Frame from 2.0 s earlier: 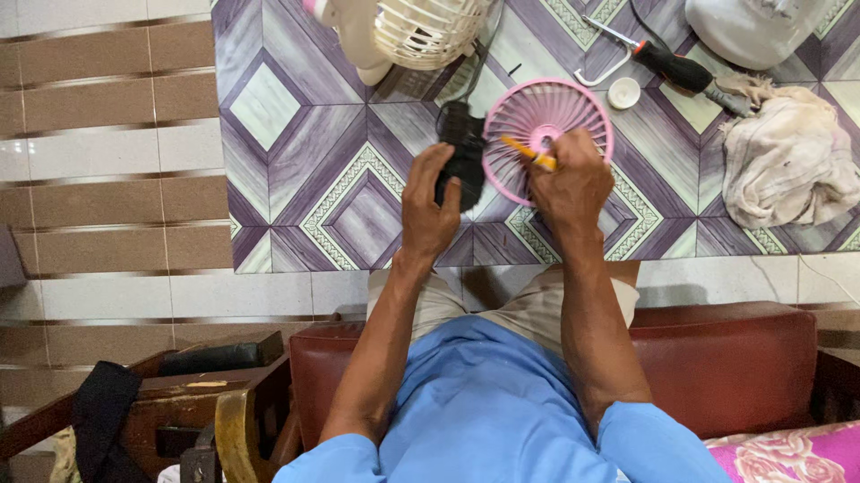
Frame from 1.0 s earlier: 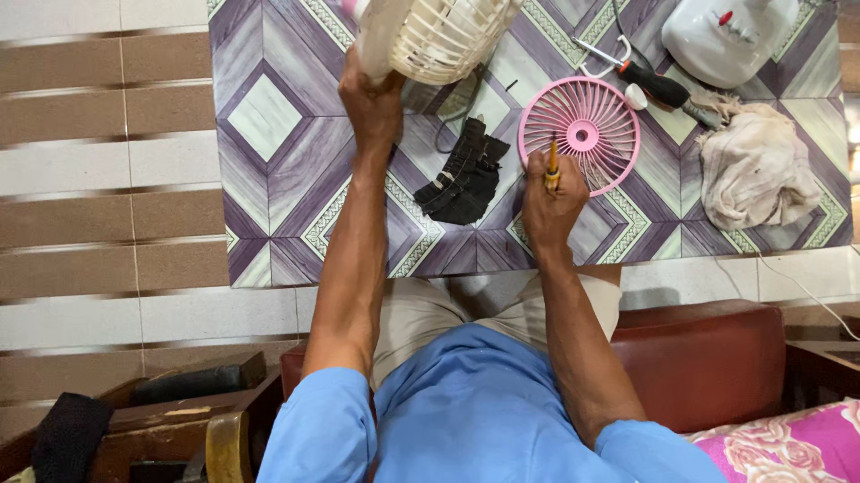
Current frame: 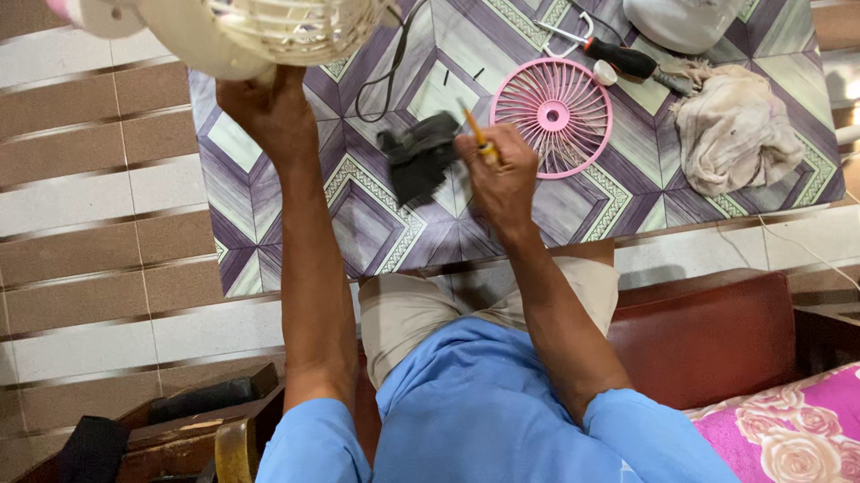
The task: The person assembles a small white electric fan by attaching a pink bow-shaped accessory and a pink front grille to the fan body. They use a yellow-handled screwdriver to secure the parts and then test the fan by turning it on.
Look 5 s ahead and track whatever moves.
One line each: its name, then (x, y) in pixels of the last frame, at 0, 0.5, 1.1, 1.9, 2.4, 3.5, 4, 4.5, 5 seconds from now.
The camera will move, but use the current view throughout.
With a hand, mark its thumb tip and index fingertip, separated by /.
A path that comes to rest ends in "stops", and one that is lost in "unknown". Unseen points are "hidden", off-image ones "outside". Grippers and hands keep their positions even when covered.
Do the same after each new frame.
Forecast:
white cat-shaped fan with pink bow: (249, 30) (309, 57) (352, 56) (343, 55) (350, 54) (350, 54) (350, 54) (350, 54) (349, 40)
round pink fan grille: (552, 117) (548, 116) (499, 140) (540, 77) (529, 75) (528, 88) (554, 52) (451, 144) (405, 126)
yellow-handled screwdriver: (482, 141) (569, 116) (551, 108) (612, 104) (510, 139) (597, 130) stops
black cloth scrap: (419, 158) (395, 188) (395, 188) (395, 188) (413, 172) (496, 207) stops
left hand: (304, 42)/(273, 33) (344, 112)/(319, 100) (355, 111)/(319, 92) (355, 108)/(320, 97) (406, 197)/(385, 176) (492, 115)/(464, 85) (488, 105)/(481, 98) (407, 191)/(391, 176) (325, 146)/(288, 129)
right hand: (462, 143)/(473, 144) (522, 139)/(595, 90) (510, 138)/(559, 114) (575, 104)/(583, 113) (505, 145)/(515, 136) (529, 137)/(551, 116) (546, 132)/(566, 110) (500, 146)/(505, 121) (478, 131)/(476, 117)

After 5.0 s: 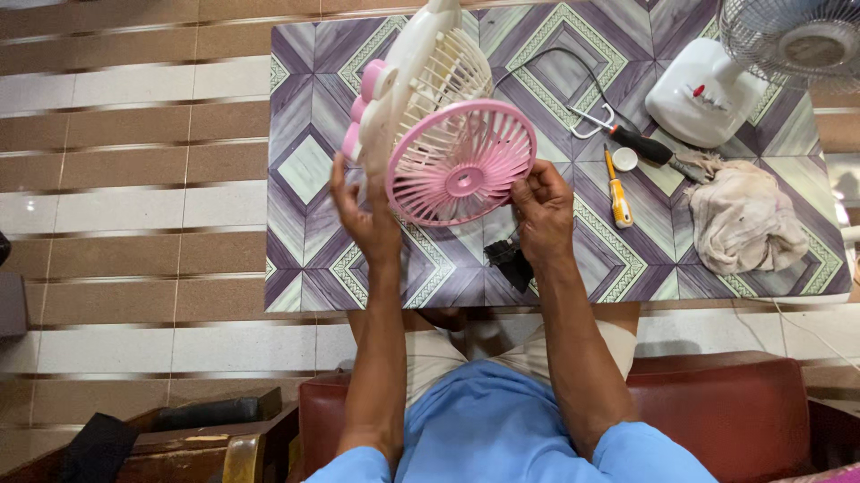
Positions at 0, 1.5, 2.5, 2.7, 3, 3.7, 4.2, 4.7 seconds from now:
white cat-shaped fan with pink bow: (417, 91) (490, 83) (516, 99) stops
round pink fan grille: (461, 164) (488, 178) (510, 155) (498, 153) (509, 149) (514, 152) (510, 157) (509, 148)
left hand: (376, 176)/(345, 158) (429, 105)/(395, 69) (458, 166)/(409, 110) (461, 164)/(411, 109) (465, 163)/(411, 111) (467, 164)/(413, 112) (464, 165)/(413, 112) (466, 154)/(416, 118)
right hand: (514, 179)/(513, 167) (542, 196)/(544, 185) (563, 168)/(570, 155) (554, 172)/(562, 156) (562, 172)/(566, 159) (570, 173)/(570, 162) (567, 174)/(568, 162) (564, 164)/(602, 153)

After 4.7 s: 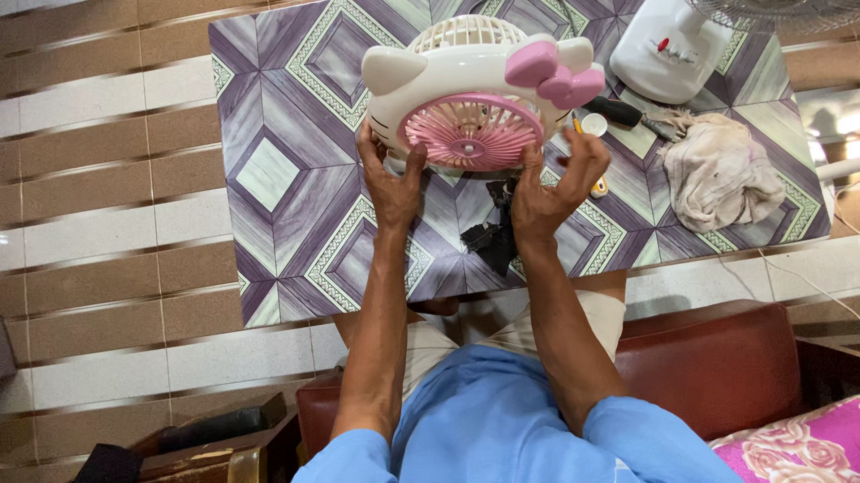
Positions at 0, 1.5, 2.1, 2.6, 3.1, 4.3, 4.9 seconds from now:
white cat-shaped fan with pink bow: (473, 81) (465, 76) (464, 76) (470, 79) (467, 79) (480, 71) (498, 73)
round pink fan grille: (470, 134) (543, 123) stops
small round white cap: (594, 125) (596, 114) hidden hidden (576, 124) (487, 134) (495, 141)
left hand: (428, 145)/(373, 112) (445, 153)/(365, 123) (444, 150)/(367, 120) (440, 151)/(370, 121) (442, 152)/(367, 122) (434, 148)/(367, 124) (481, 104)/(473, 45)
right hand: (528, 144)/(564, 129) (582, 128)/(604, 105) (555, 128)/(565, 116) (565, 113)/(574, 94) (565, 122)/(581, 127) (464, 131)/(496, 145) (488, 139)/(501, 144)

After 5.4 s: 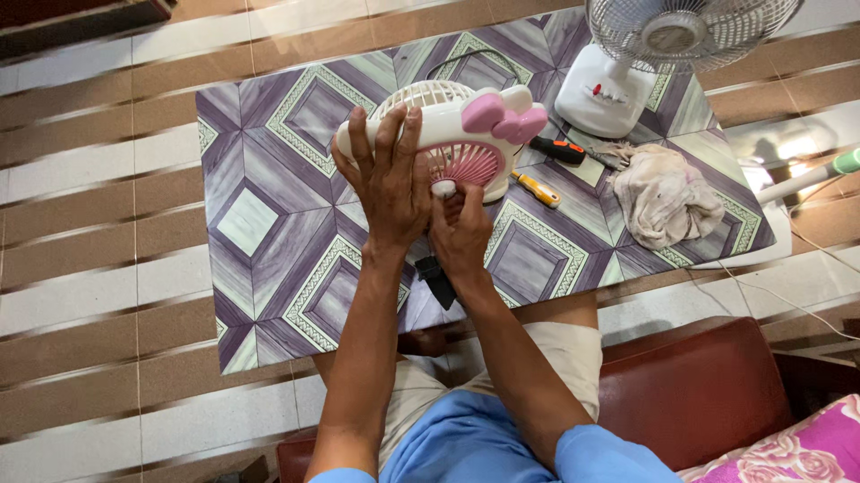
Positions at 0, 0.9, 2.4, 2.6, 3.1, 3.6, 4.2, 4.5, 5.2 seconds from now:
white cat-shaped fan with pink bow: (441, 131) (446, 130) (446, 130) (445, 130) (437, 133) (388, 130) (371, 116) (371, 120) (425, 128)
round pink fan grille: (462, 165) (462, 165) (462, 165) (462, 165) (462, 165) (390, 157) (365, 134) (367, 137) (422, 145)
small round white cap: (443, 188) (449, 187) (447, 184) (446, 185) (445, 182) (374, 172) (357, 155) (359, 157) (428, 170)
left hand: (422, 154)/(414, 112) (425, 157)/(417, 112) (425, 155)/(416, 113) (424, 153)/(417, 111) (408, 195)/(353, 170) (352, 180)/(337, 162) (384, 193)/(363, 175) (396, 196)/(367, 176) (410, 186)/(346, 166)
right hand: (439, 195)/(453, 190) (442, 187)/(459, 195) (434, 188)/(450, 196) (436, 187)/(447, 197) (486, 191)/(517, 180) (414, 204)/(451, 183) (397, 190)/(432, 171) (401, 190)/(432, 165) (463, 182)/(477, 146)

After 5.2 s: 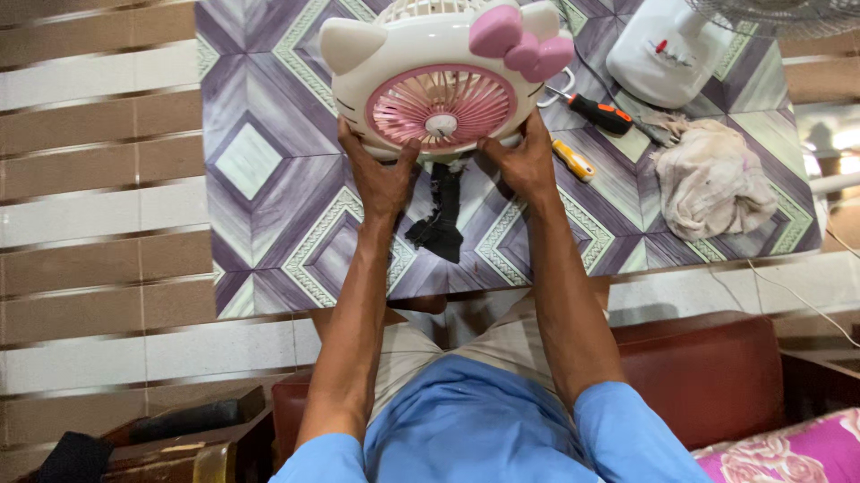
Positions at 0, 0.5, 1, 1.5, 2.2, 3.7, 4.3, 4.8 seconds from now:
white cat-shaped fan with pink bow: (441, 70) (458, 62) (466, 58) (463, 62) (460, 63) (456, 67) (464, 71) (466, 67)
round pink fan grille: (441, 107) (528, 75) (546, 52) (549, 45) (548, 48) (490, 84) (466, 98) (457, 100)
black cloth scrap: (439, 217) (439, 217) (439, 217) (439, 217) (439, 217) (439, 217) (439, 217) (455, 176)
small round white cap: (441, 125) (472, 118) (481, 113) (481, 115) (479, 115) (460, 123) stops
left hand: (418, 141)/(343, 109) (446, 137)/(378, 113) (463, 126)/(394, 98) (464, 126)/(402, 98) (462, 126)/(399, 95) (420, 140)/(388, 119) (421, 146)/(391, 127) (443, 195)/(442, 174)
right hand: (479, 141)/(500, 98) (516, 132)/(548, 98) (612, 88)/(653, 52) (604, 90)/(636, 54) (598, 91)/(641, 58) (511, 117)/(523, 104) (513, 120)/(523, 105) (503, 127)/(534, 86)

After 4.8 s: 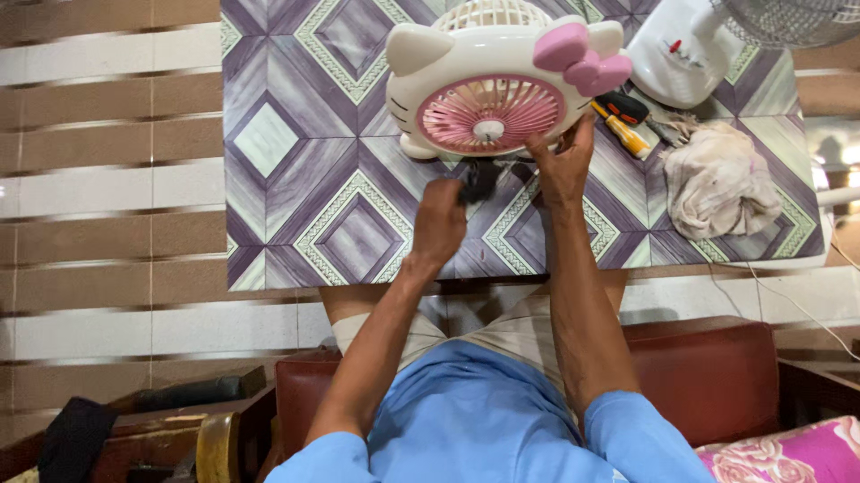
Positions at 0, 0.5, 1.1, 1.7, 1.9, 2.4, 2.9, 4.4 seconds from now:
white cat-shaped fan with pink bow: (497, 72) (501, 84) (487, 79) (482, 84) (459, 94) (452, 85) (428, 75) (444, 60)
round pink fan grille: (489, 115) (497, 123) (479, 122) (471, 122) (429, 120) hidden hidden hidden
yellow-handled screwdriver: (623, 133) (623, 133) (623, 133) (623, 133) (623, 133) (623, 133) (568, 142) (460, 88)
black cloth scrap: (477, 181) (343, 121) (352, 126) (352, 126) (352, 126) (352, 126) (352, 126) hidden
small round white cap: (488, 130) (494, 139) (475, 135) (467, 137) (421, 128) hidden hidden hidden
left hand: (463, 199)/(464, 178) (371, 144)/(342, 126) (427, 128)/(394, 101) (414, 125)/(401, 108) (415, 135)/(397, 99) (457, 209)/(391, 151) (406, 163)/(385, 134) (398, 71)/(368, 19)
right hand: (530, 137)/(565, 95) (545, 131)/(561, 96) (524, 136)/(541, 113) (514, 147)/(536, 129) (462, 199)/(480, 184) (486, 178)/(496, 159) (567, 160)/(575, 158) (459, 116)/(473, 94)

